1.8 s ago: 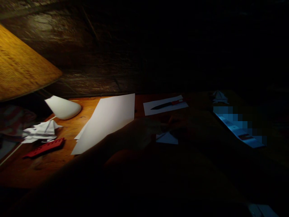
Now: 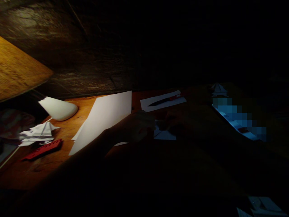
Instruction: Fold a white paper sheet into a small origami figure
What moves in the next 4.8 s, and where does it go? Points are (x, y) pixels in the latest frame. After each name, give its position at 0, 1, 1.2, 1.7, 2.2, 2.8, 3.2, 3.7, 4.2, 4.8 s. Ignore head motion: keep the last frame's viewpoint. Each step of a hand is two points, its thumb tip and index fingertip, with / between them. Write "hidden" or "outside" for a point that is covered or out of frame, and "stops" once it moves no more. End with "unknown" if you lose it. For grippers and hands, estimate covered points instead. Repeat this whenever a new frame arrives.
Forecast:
small folded white origami paper: (163, 133) (172, 135) (172, 135) (173, 135) (174, 136) (174, 137) (174, 137) (174, 138) stops
left hand: (146, 129)/(155, 131) (163, 137)/(165, 134) (164, 138)/(168, 136) (164, 138)/(173, 137) (164, 139)/(172, 138) (164, 140)/(172, 139) (165, 141)/(172, 139) (164, 141)/(172, 140) (161, 137)/(174, 136) (166, 138)/(175, 138)
right hand: (170, 131)/(164, 132) (176, 128)/(173, 124) (183, 134)/(173, 122) (182, 125)/(174, 120) (184, 132)/(178, 128) (183, 133)/(181, 131) (175, 123)/(175, 125) (168, 123)/(170, 123) (167, 122)/(169, 123) (174, 129)/(174, 129)

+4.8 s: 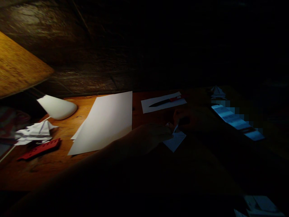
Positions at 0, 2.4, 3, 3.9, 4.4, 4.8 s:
right hand: (174, 130)/(175, 130) (171, 124)/(167, 124) stops

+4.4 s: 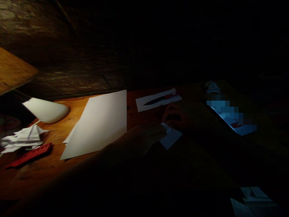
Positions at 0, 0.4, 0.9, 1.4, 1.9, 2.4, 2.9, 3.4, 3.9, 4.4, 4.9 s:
right hand: (166, 123)/(163, 122) (167, 123)/(164, 122) (167, 121)/(164, 122) (163, 121)/(164, 118) (164, 119)/(161, 115) (169, 120)/(163, 112) (166, 125)/(162, 113) (167, 125)/(160, 112) (168, 125)/(160, 113) (166, 127)/(160, 114) (165, 129)/(159, 112)

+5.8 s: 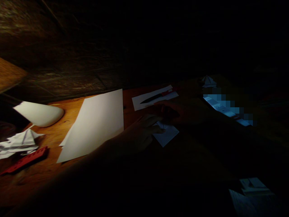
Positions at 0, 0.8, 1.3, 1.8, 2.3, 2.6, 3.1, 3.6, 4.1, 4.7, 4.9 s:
left hand: (149, 134)/(164, 133) (148, 134)/(164, 132) (151, 137)/(166, 132) (156, 140)/(165, 134) (155, 139)/(166, 135) (154, 139)/(167, 133) (156, 137)/(164, 134) (155, 137)/(161, 133) (152, 127)/(157, 129) (149, 129)/(153, 129) (149, 130)/(153, 129)
right hand: (164, 124)/(154, 106) (164, 119)/(158, 108) (163, 121)/(158, 109) (160, 119)/(158, 113) (160, 116)/(156, 113) (163, 111)/(159, 108) (165, 118)/(161, 113) (166, 122)/(164, 117) (164, 120)/(165, 115) (164, 120)/(160, 121) (164, 119)/(159, 119)

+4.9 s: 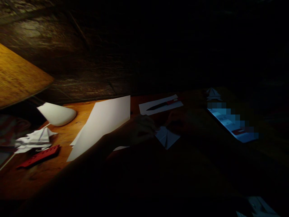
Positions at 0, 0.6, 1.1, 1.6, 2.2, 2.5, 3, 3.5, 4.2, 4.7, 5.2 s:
left hand: (154, 136)/(158, 136) (159, 143)/(164, 138) (164, 151)/(168, 141) (161, 145)/(165, 134) (159, 145)/(170, 131) stops
right hand: (169, 127)/(164, 126) (168, 127)/(167, 123) (169, 128)/(166, 125) (170, 133)/(167, 129) (169, 134)/(170, 132) (170, 137)/(172, 137) (172, 138)/(174, 140) (174, 137)/(174, 140) (174, 138)/(175, 141) stops

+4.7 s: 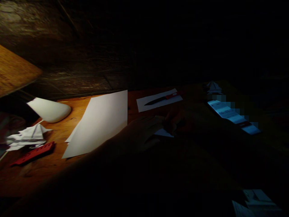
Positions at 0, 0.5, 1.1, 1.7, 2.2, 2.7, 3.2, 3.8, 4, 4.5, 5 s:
left hand: (157, 139)/(171, 126) (157, 139)/(169, 126) (159, 139)/(166, 127) (157, 139)/(170, 132) (160, 137)/(175, 135) (158, 138)/(176, 135) (156, 138)/(175, 135) (164, 146)/(167, 135) (160, 141)/(173, 136) (165, 153)/(174, 136) (169, 162)/(175, 136)
right hand: (174, 133)/(174, 137) (174, 135)/(172, 136) (174, 132)/(171, 130) (172, 131)/(171, 128) (172, 131)/(170, 125) (166, 125)/(164, 116) (167, 125)/(164, 116) (170, 127)/(163, 116) (168, 129)/(160, 116) (187, 123)/(185, 116) (175, 126)/(178, 117)

